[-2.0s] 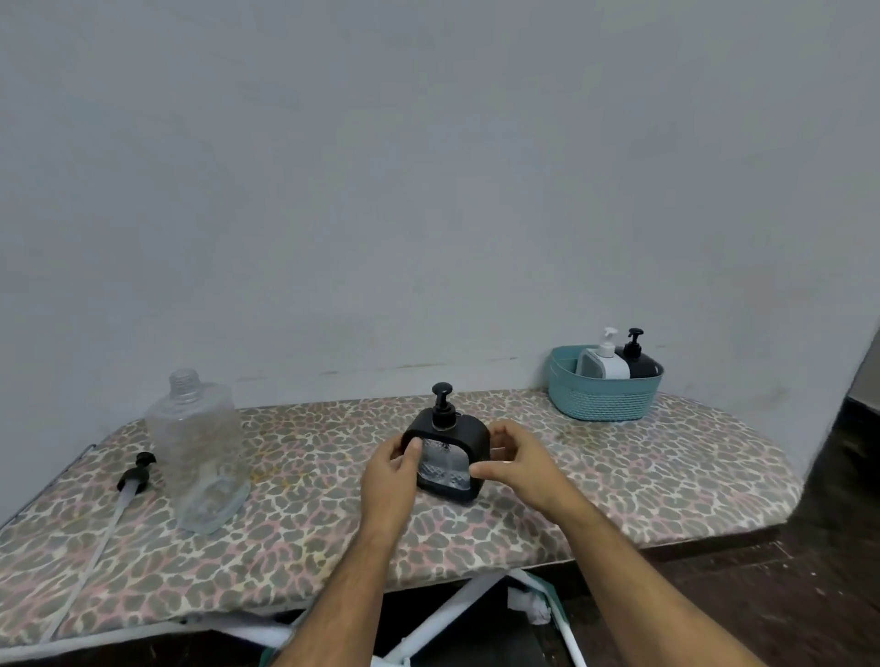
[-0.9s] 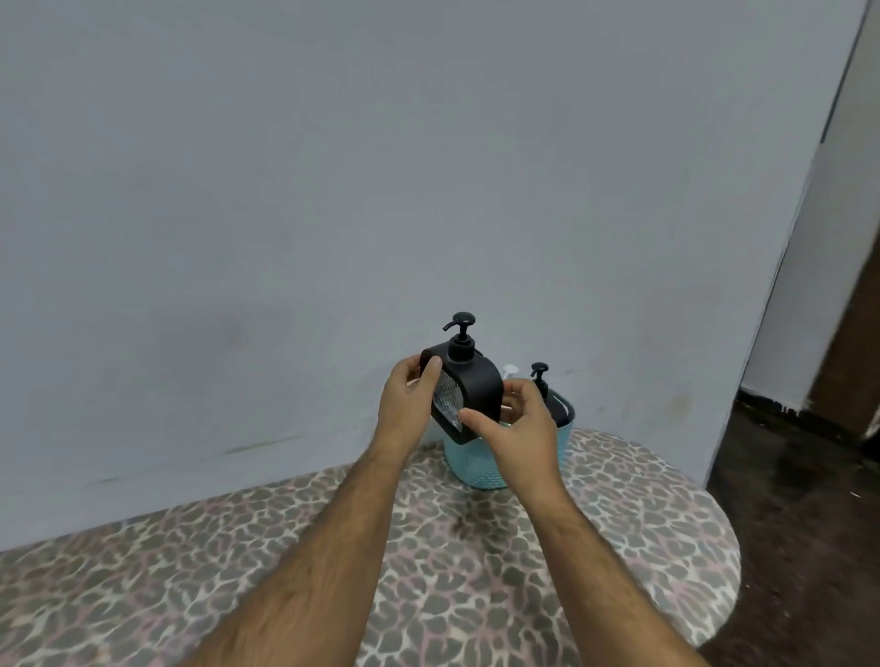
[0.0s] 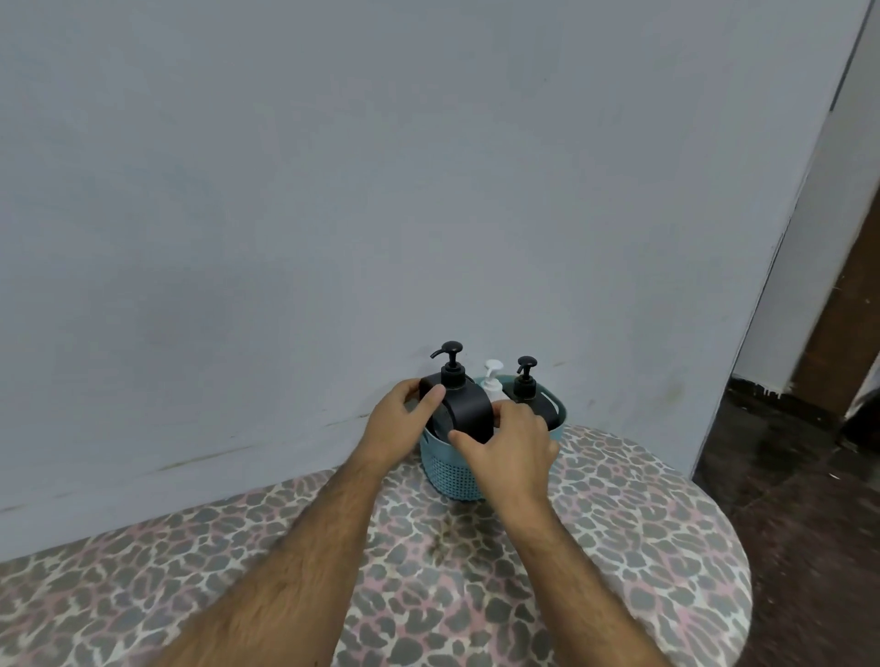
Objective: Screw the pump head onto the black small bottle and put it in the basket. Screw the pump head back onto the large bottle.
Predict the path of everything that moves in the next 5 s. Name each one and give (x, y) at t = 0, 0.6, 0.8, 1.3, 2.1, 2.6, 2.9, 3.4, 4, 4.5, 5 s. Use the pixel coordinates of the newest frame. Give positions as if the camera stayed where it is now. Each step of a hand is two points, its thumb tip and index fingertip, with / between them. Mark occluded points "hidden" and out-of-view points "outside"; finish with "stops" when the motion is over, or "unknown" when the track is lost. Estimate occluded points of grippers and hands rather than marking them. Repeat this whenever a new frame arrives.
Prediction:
left hand: (441, 387)/(432, 384) (445, 410)/(434, 390) (446, 409)/(443, 393) (454, 411)/(449, 399) outside outside unknown
right hand: (449, 429)/(478, 422) (479, 421)/(483, 425) (484, 420)/(489, 419) (491, 419)/(490, 427) outside/(274, 601) outside outside outside outside outside outside

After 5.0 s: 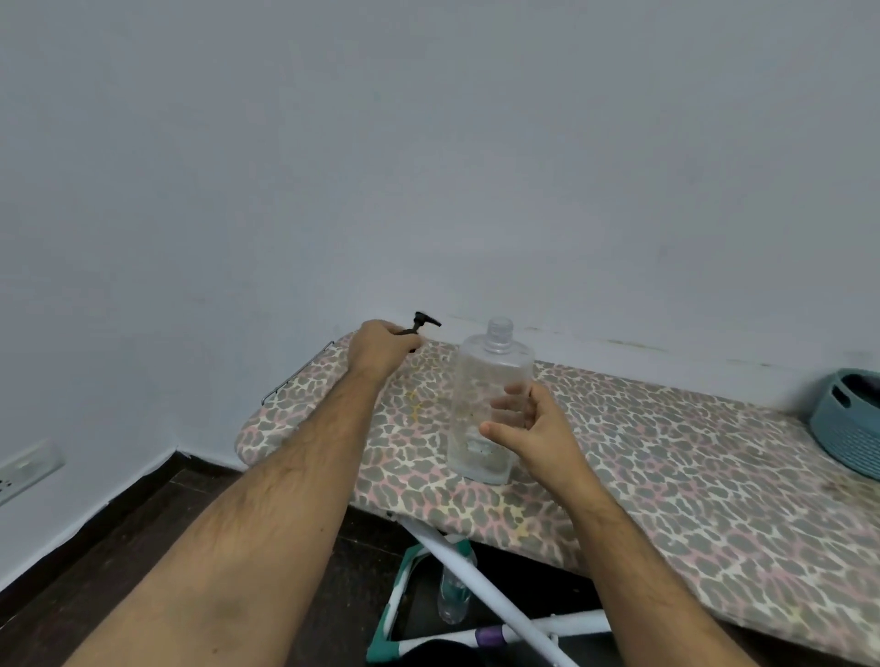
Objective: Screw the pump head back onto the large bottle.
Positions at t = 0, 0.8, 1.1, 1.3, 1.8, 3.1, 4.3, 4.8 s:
large clear plastic bottle: (490, 406) (631, 440) (641, 448) (641, 449) (641, 450) (647, 455) stops
black pump head with long tube: (414, 331) (600, 146) (625, 124) (656, 101) (687, 210) (675, 351) (679, 350) (676, 360)
left hand: (422, 341)/(414, 344) (604, 148)/(601, 135) (633, 122)/(626, 115) (664, 98)/(656, 96) (692, 211)/(687, 201) (696, 372)/(673, 343) (720, 352)/(699, 354) (687, 342)/(692, 349)
right hand: (480, 425)/(502, 390) (624, 460)/(645, 421) (635, 471)/(654, 435) (634, 472)/(655, 435) (632, 470)/(654, 433) (631, 421)/(667, 359) (631, 422)/(670, 365) (629, 420)/(666, 367)

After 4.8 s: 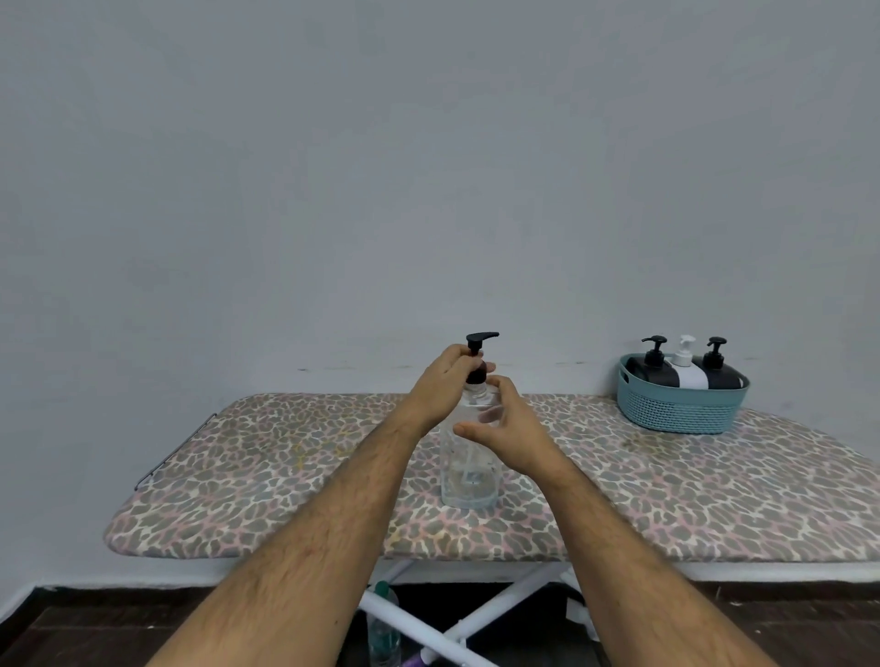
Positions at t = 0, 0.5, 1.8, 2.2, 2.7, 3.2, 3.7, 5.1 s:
large clear plastic bottle: (472, 447) (472, 446) (472, 446) (472, 447) (471, 447) (471, 446) (470, 444) (557, 369)
black pump head with long tube: (476, 370) (476, 372) (475, 366) (477, 365) (475, 367) (475, 366) (475, 366) (562, 315)
left hand: (477, 356)/(486, 360) (466, 367)/(469, 356) (486, 372)/(478, 345) (488, 371)/(464, 336) (504, 368)/(479, 367) (493, 362)/(480, 361) (487, 373)/(485, 371) (548, 387)/(533, 362)
right hand: (453, 422)/(480, 377) (454, 422)/(481, 375) (455, 422)/(481, 376) (455, 422)/(482, 376) (452, 420)/(479, 379) (457, 422)/(482, 385) (458, 425)/(474, 395) (565, 389)/(573, 365)

